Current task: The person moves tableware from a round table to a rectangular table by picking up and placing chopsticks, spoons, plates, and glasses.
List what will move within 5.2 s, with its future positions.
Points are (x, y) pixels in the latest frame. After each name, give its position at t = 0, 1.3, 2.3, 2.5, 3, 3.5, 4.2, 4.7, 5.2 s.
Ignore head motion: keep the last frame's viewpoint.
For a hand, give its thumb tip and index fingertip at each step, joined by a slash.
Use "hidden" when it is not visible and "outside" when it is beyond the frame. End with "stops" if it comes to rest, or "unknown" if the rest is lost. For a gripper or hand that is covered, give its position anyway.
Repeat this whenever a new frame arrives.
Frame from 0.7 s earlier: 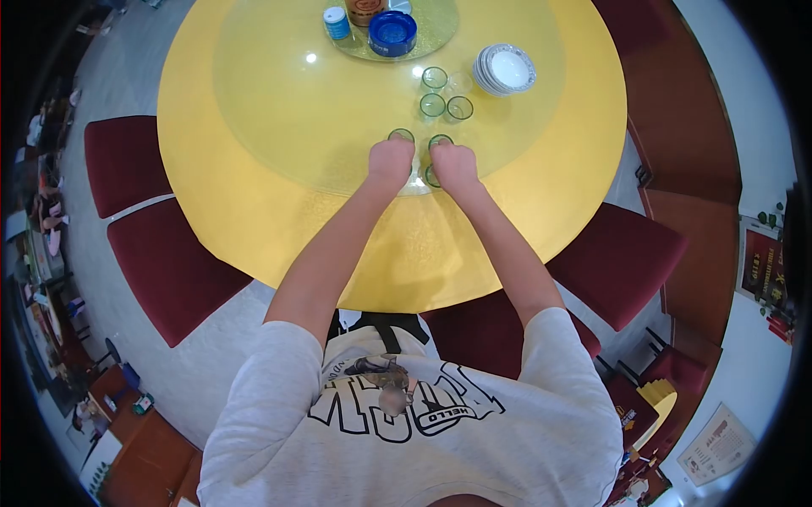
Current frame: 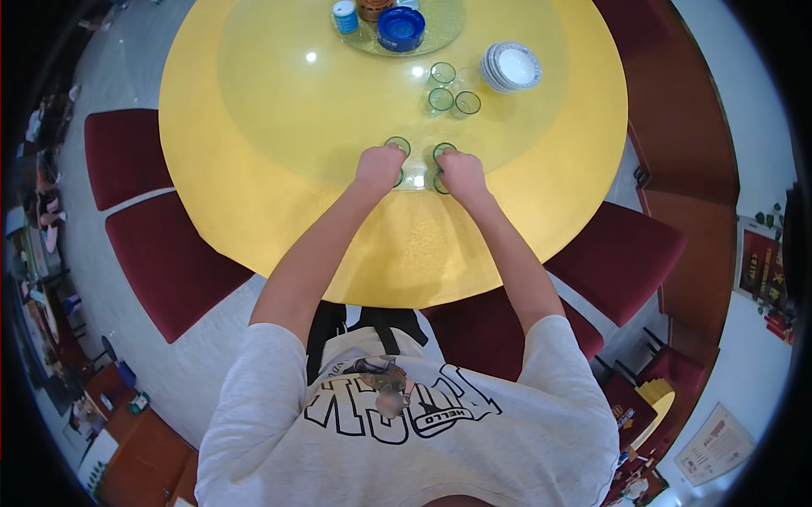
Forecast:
pair of green-rimmed glasses: (396, 161) (189, 442) (203, 495) (212, 498) outside outside outside outside outside
pair of green-rimmed glasses: (444, 167) (188, 424) (189, 481) (199, 491) outside outside outside outside outside
left hand: (391, 163)/(394, 163) (192, 441)/(187, 438) (200, 491)/(201, 493) (209, 495)/(210, 497) outside outside outside outside outside
right hand: (446, 171)/(445, 168) (191, 434)/(182, 430) (193, 486)/(193, 487) (201, 495)/(202, 496) outside outside outside outside outside

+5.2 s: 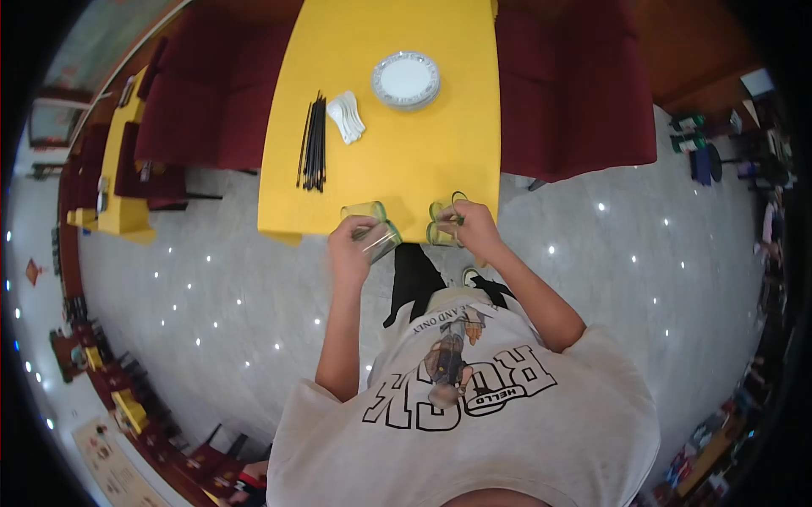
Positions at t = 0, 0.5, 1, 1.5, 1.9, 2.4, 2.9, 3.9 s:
pair of green-rimmed glasses: (372, 231) (380, 135) (378, 136) (379, 134) (373, 131) (382, 121) hidden hidden
pair of green-rimmed glasses: (445, 221) (412, 145) (402, 145) (401, 141) (396, 135) (399, 136) (399, 136) hidden
left hand: (382, 233)/(376, 228) (378, 138)/(379, 137) (376, 138)/(377, 136) (374, 137)/(376, 135) (372, 136)/(372, 131) (382, 124)/(373, 133) (533, 438)/(536, 433) outside
right hand: (441, 231)/(443, 222) (414, 144)/(412, 142) (403, 143)/(401, 140) (400, 142)/(400, 136) (397, 137)/(396, 131) (446, 176)/(451, 174) (526, 439)/(523, 445) (538, 506)/outside

